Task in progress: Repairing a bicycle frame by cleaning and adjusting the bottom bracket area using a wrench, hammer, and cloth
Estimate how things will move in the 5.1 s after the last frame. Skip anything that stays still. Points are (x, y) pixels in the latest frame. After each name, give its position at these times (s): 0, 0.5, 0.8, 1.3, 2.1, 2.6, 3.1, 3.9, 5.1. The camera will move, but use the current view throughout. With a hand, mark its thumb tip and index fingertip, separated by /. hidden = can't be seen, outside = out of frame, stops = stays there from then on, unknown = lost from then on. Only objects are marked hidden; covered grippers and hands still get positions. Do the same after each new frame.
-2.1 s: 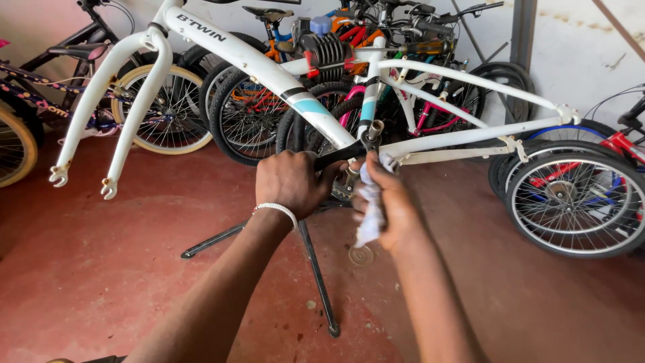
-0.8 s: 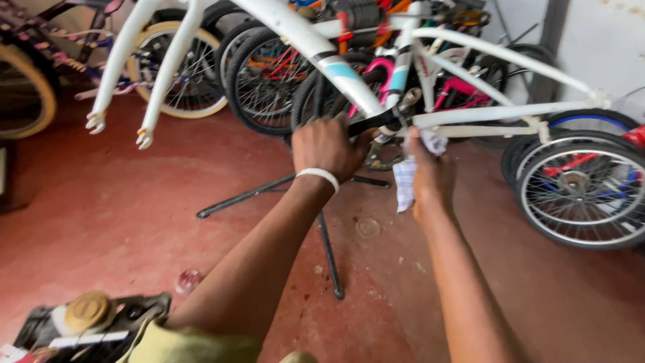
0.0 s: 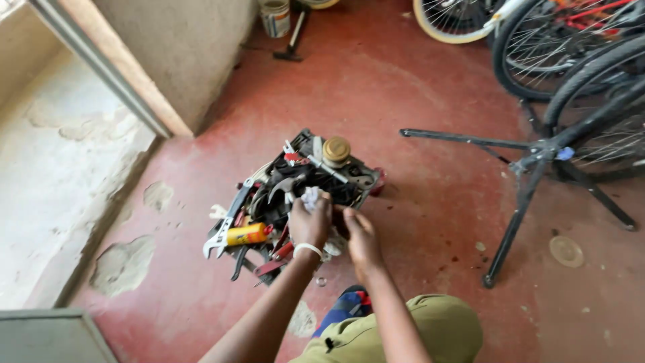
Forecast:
white checked cloth: (310, 199) (299, 209) (337, 190) outside hidden hidden outside outside outside
steel claw hammer: (300, 190) (289, 196) (340, 144) outside outside outside outside outside outside
left hand: (334, 198)/(318, 206) (308, 209)/(302, 210) (355, 197)/(355, 172) outside outside outside outside outside outside
right hand: (345, 204)/(336, 202) (303, 219)/(298, 226) (339, 221)/(351, 204) outside outside outside outside outside outside

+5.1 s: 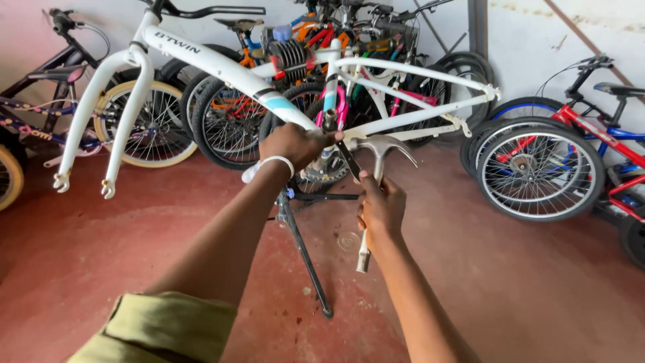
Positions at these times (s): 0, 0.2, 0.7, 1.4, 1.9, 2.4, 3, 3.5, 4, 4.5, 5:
white checked cloth: (250, 173) (253, 179) (256, 175) (256, 173) hidden hidden hidden (257, 178) (207, 215) outside outside
steel claw hammer: (378, 175) (387, 172) (450, 177) (459, 173) (456, 165) (401, 211) (443, 184) (378, 207) (292, 269) outside outside
left hand: (341, 137)/(311, 152) (349, 136)/(308, 141) (326, 133)/(307, 139) (325, 130)/(307, 138) (325, 133)/(306, 139) (327, 132)/(305, 141) (326, 129)/(305, 138) (331, 137)/(306, 144) (225, 165)/(227, 173) outside outside
right hand: (362, 173)/(357, 182) (368, 170)/(362, 182) (457, 164)/(435, 184) (438, 173)/(441, 182) (436, 171)/(441, 187) (400, 227)/(407, 239) (436, 193)/(438, 212) (359, 224)/(365, 242) (290, 284)/(292, 291) outside outside

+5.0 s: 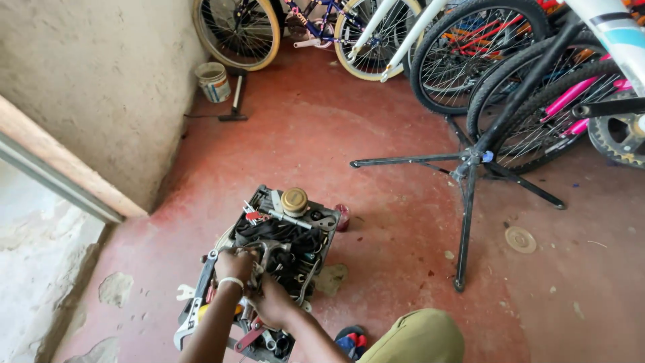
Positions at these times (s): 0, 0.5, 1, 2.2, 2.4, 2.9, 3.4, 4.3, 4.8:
white checked cloth: (253, 276) (386, 195) (565, 103) (609, 95) (584, 80) outside outside outside outside
steel claw hammer: (264, 262) (298, 262) hidden hidden hidden hidden hidden hidden hidden
black crank arm: (613, 107) (613, 107) outside (634, 124) (615, 126) (617, 140) (614, 146) hidden hidden
left hand: (249, 254)/(251, 252) (404, 180)/(395, 189) outside outside outside outside outside outside outside
right hand: (244, 292)/(245, 275) (386, 254)/(376, 255) outside outside outside outside outside outside outside

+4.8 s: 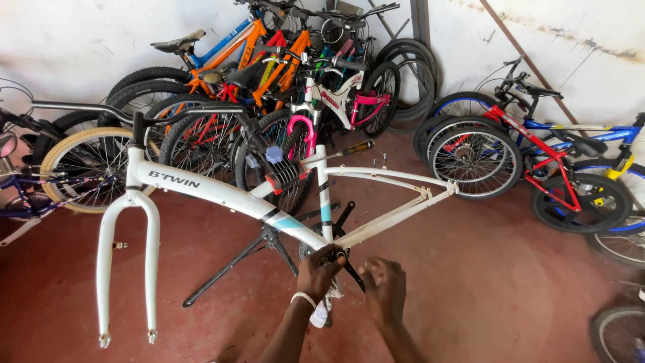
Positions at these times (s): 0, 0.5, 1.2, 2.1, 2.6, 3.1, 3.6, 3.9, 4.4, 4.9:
white checked cloth: (321, 313) (297, 315) (303, 334) (302, 356) (299, 354) (292, 349) (296, 354) (290, 352) (291, 333) (286, 340)
black-handled crank wrench: (354, 274) (319, 274) (321, 280) (326, 254) (310, 249) (339, 264) (329, 256) (315, 279) (356, 246) (317, 237)
black crank arm: hidden (312, 301) (315, 292) (314, 299) (313, 294) (312, 283) (311, 289) (306, 292) (305, 275) (302, 282)
left hand: (343, 258)/(342, 250) (299, 276)/(321, 282) (314, 297)/(321, 298) (308, 304)/(314, 311) (304, 302)/(306, 316) (297, 296)/(297, 313) (300, 297)/(300, 314) (296, 296)/(296, 313) (283, 288)/(287, 306) (286, 289)/(288, 304)
right hand: (362, 267)/(364, 264) (319, 284)/(318, 278) (322, 292)/(324, 272) (311, 278)/(320, 246) (311, 282)/(317, 258) (341, 276)/(341, 274) (316, 268)/(335, 238) (320, 280)/(319, 275) (325, 264)/(339, 249) (309, 258)/(315, 236)

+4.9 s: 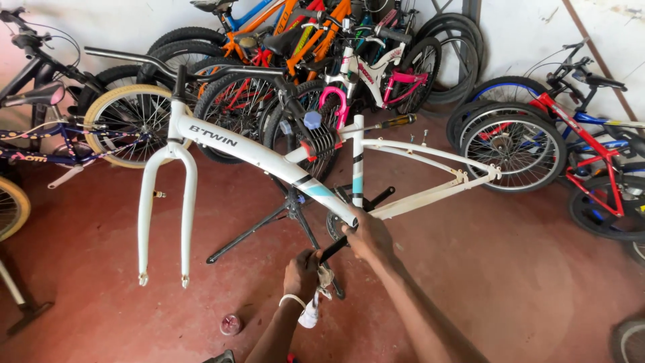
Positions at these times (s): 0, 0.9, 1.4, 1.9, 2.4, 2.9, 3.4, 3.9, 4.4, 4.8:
white checked cloth: (315, 299) (315, 305) (316, 304) (315, 305) (326, 315) (316, 305) (323, 317) (313, 301) (314, 306) (311, 299)
black-handled crank wrench: (355, 205) (347, 197) (365, 186) (366, 209) (347, 217) (397, 210) (360, 223) (363, 224) (346, 211) (394, 211)
black crank arm: (335, 248) (340, 245) (340, 246) (339, 247) (337, 266) (340, 246) (336, 267) (337, 246) (330, 257) (332, 248)
left hand: (318, 252)/(319, 267) (319, 252)/(322, 266) (318, 253)/(323, 265) (318, 252)/(323, 267) (332, 268)/(337, 274) (324, 253)/(319, 271) (331, 265)/(334, 272) (321, 251)/(315, 269) (324, 253)/(318, 272) (319, 249)/(316, 267)
right hand: (345, 225)/(352, 205) (379, 226)/(354, 220) (374, 220)/(362, 217) (365, 233)/(369, 212) (333, 236)/(340, 219) (356, 222)/(373, 223) (343, 215)/(349, 207) (357, 226)/(365, 234) (339, 220)/(341, 215) (349, 201)/(351, 212)

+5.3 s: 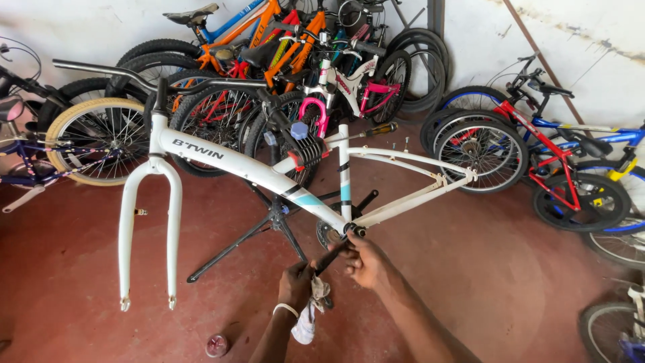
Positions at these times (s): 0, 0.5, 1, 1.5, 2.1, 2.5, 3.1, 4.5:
white checked cloth: (310, 313) (313, 321) (319, 310) (284, 279) (289, 289) (347, 274) (344, 286) (360, 291)
black-handled crank wrench: (338, 248) (334, 222) (336, 219) (338, 195) (371, 223) (371, 232) (370, 231) (374, 246)
black crank arm: (326, 260) (323, 271) (327, 269) (336, 241) (340, 242) (345, 238) (343, 243) (350, 252)
left hand: (316, 262)/(313, 280) (317, 269)/(320, 281) (316, 271)/(318, 284) (327, 255)/(325, 245) (344, 252)/(324, 260) (349, 238)/(338, 257) (350, 248)/(340, 265) (357, 251)/(350, 277)
right hand: (348, 233)/(338, 245) (315, 236)/(320, 237) (317, 232)/(326, 223) (346, 227)/(346, 223) (363, 240)/(372, 211) (357, 235)/(378, 234) (364, 237)/(376, 237) (371, 238)/(376, 255)

